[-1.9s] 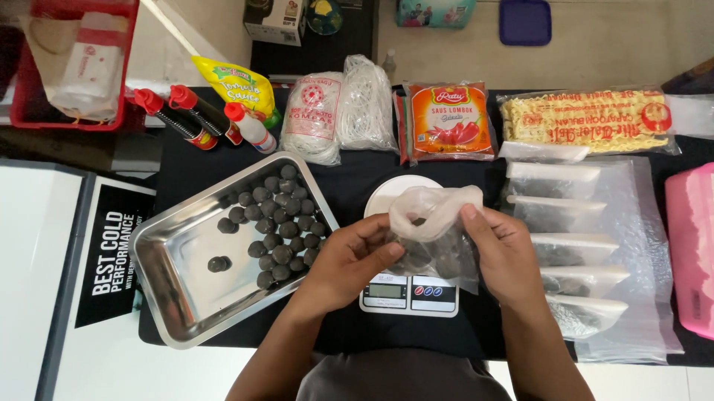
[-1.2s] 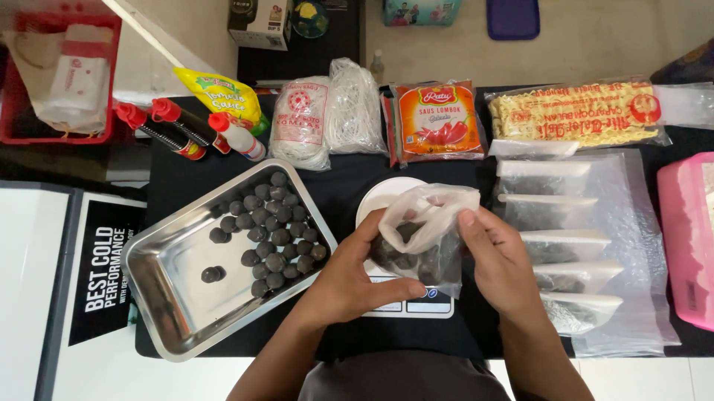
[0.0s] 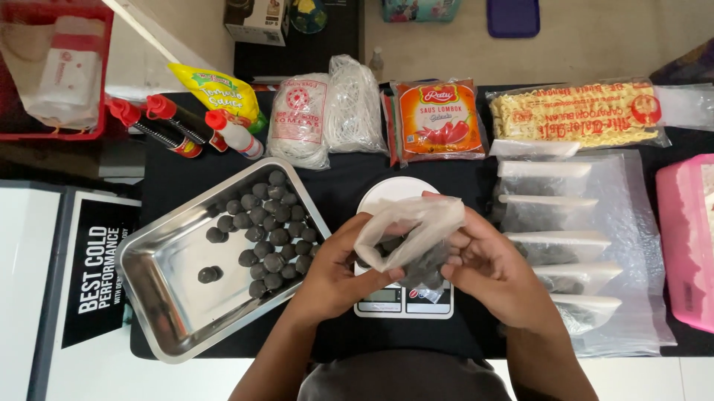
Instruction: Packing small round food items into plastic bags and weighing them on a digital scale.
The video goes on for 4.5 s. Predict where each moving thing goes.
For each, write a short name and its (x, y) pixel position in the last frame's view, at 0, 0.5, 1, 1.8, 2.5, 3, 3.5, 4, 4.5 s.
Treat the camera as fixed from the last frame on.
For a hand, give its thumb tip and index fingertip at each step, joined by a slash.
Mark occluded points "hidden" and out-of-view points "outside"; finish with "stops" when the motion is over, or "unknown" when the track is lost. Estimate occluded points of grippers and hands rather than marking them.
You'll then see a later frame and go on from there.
clear plastic bag of dark balls: (413, 239) (409, 236) (417, 218) (401, 237) (402, 243) (402, 240) (412, 233) (419, 265) (425, 266)
handful of dark round food balls: hidden hidden hidden (252, 250) (334, 243) (403, 244) hidden hidden hidden
left hand: (406, 270)/(405, 223) (402, 258)/(401, 223) (393, 230)/(391, 196) (271, 242)/(260, 232) (344, 254)/(330, 234) (399, 256)/(391, 229) (386, 251)/(397, 227) (404, 272)/(407, 236) (389, 275)/(407, 238)
right hand: (439, 269)/(435, 193) (440, 252)/(433, 194) (451, 228)/(455, 192) (439, 253)/(431, 254) (431, 271)/(427, 269) (434, 266)/(429, 265) (452, 241)/(459, 204) (446, 266)/(436, 256) (463, 261)/(478, 275)

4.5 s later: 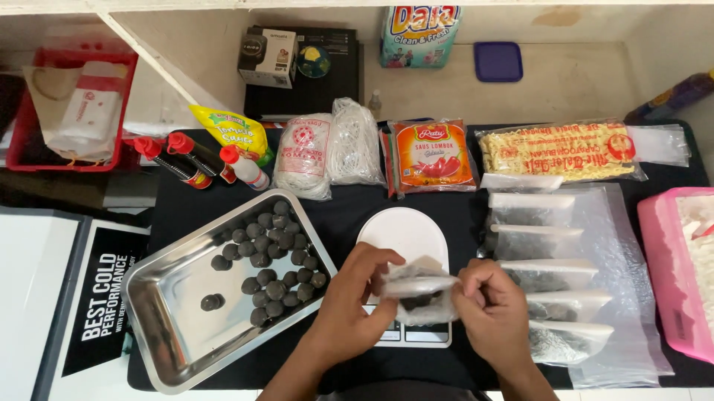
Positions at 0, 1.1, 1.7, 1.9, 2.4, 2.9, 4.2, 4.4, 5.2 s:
clear plastic bag of dark balls: (421, 292) (422, 297) (422, 305) (430, 300) (429, 301) (430, 284) (481, 277) (464, 281) (449, 259)
left hand: (386, 301)/(403, 265) (414, 278)/(411, 282) (421, 301)/(422, 292) (412, 284)/(412, 287) (409, 282)/(410, 285) (392, 265)/(391, 266) (380, 265)/(396, 270) (445, 304)/(447, 245) (399, 271)/(392, 258)
right hand: (457, 287)/(471, 301) (431, 278)/(429, 274) (443, 306)/(421, 282) (494, 290)/(466, 296) (456, 299)/(445, 285) (479, 284)/(471, 285) (537, 256)/(572, 244) (489, 273)/(493, 262) (419, 301)/(448, 283)

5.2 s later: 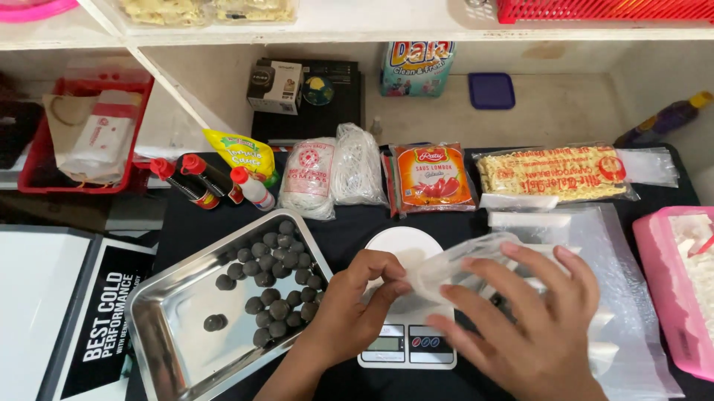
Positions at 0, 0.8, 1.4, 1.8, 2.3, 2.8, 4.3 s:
clear plastic bag of dark balls: (452, 273) (453, 289) (440, 281) (460, 282) (471, 318) (471, 278) (457, 230)
left hand: (403, 287)/(397, 273) (401, 296)/(398, 288) (411, 315)/(406, 312) (395, 286)/(399, 286) (427, 296)/(447, 302) (405, 258)/(415, 278) (410, 317)/(405, 240)
right hand: (424, 313)/(452, 295) (433, 328)/(467, 286) (462, 303)/(467, 282) (522, 293)/(516, 285) (560, 342)/(549, 337) (534, 309)/(513, 291) (427, 278)/(414, 264)

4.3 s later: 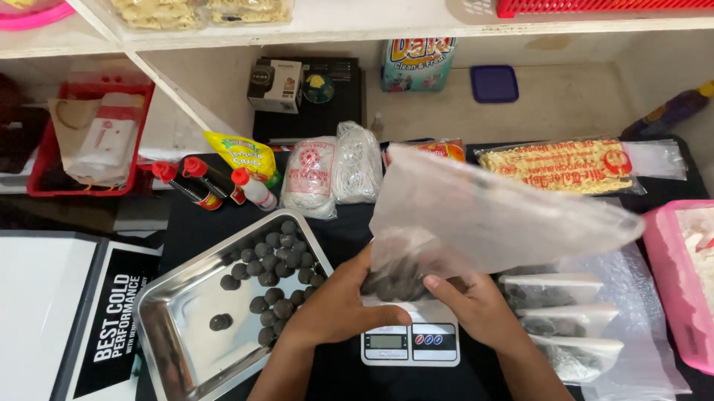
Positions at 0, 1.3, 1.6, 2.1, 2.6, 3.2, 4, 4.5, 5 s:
clear plastic bag of dark balls: (457, 228) (456, 216) (450, 203) (449, 193) (422, 211) (419, 195) (405, 203) (403, 255) (408, 258)
left hand: (410, 317)/(405, 239) (406, 291)/(410, 270) (415, 292)/(402, 261) (395, 264)/(406, 266) (412, 278)/(416, 266) (412, 282)/(399, 245) (387, 244)/(387, 242) (372, 283)/(376, 286) (377, 282)/(377, 286)
right hand: (429, 276)/(416, 262) (425, 296)/(424, 259) (422, 301)/(419, 258) (429, 287)/(427, 253) (434, 288)/(432, 261) (434, 281)/(430, 250) (440, 248)/(436, 238) (447, 288)/(439, 300) (444, 287)/(439, 290)

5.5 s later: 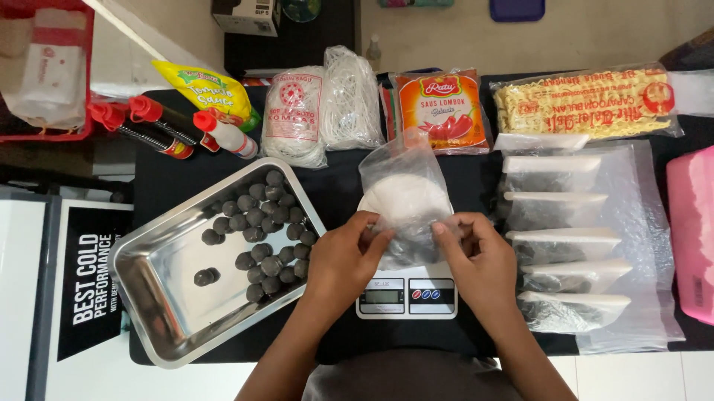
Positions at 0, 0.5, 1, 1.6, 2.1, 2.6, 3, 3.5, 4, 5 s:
clear plastic bag of dark balls: (407, 206) (404, 206) (432, 200) (434, 222) (435, 239) (439, 263) (457, 258) (440, 238) (430, 214) (408, 207)
left hand: (387, 234)/(379, 222) (390, 232)/(381, 226) (399, 240)/(371, 200) (404, 261)/(381, 218) (380, 257)/(379, 248) (386, 292)/(402, 241) (392, 252)/(392, 252) (380, 269)/(371, 256) (372, 260)/(369, 263) (364, 249)/(368, 255)
right hand: (441, 227)/(450, 224) (436, 225)/(440, 237) (465, 219)/(435, 217) (454, 246)/(504, 185) (489, 306)/(507, 244) (542, 295)/(525, 286) (561, 272)/(556, 259) (508, 235)/(503, 184) (457, 263)/(453, 261) (451, 244)/(446, 247)

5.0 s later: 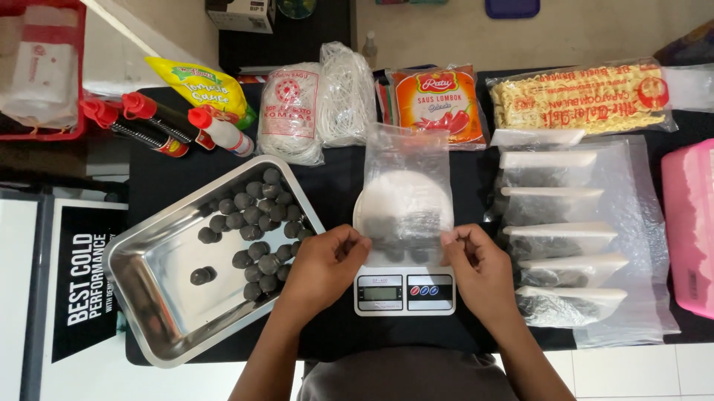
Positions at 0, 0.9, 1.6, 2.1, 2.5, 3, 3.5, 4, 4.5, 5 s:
clear plastic bag of dark balls: (406, 203) (404, 202) (406, 214) (425, 222) (436, 219) (426, 220) (423, 234) stops
left hand: (362, 245)/(366, 252) (364, 234)/(354, 208) (385, 242)/(382, 222) (346, 217)/(368, 200) (368, 197)/(407, 195) (355, 193)/(391, 188) (363, 214)/(367, 201) (370, 230)/(359, 194) (364, 231)/(363, 208) (325, 218)/(363, 204)
right hand: (449, 240)/(444, 242) (447, 227)/(450, 213) (466, 228)/(476, 185) (493, 199)/(493, 183) (511, 185)/(514, 147) (518, 214)/(500, 178) (494, 211)/(486, 202) (505, 217)/(487, 193) (486, 214)/(486, 203) (489, 212)/(487, 203)

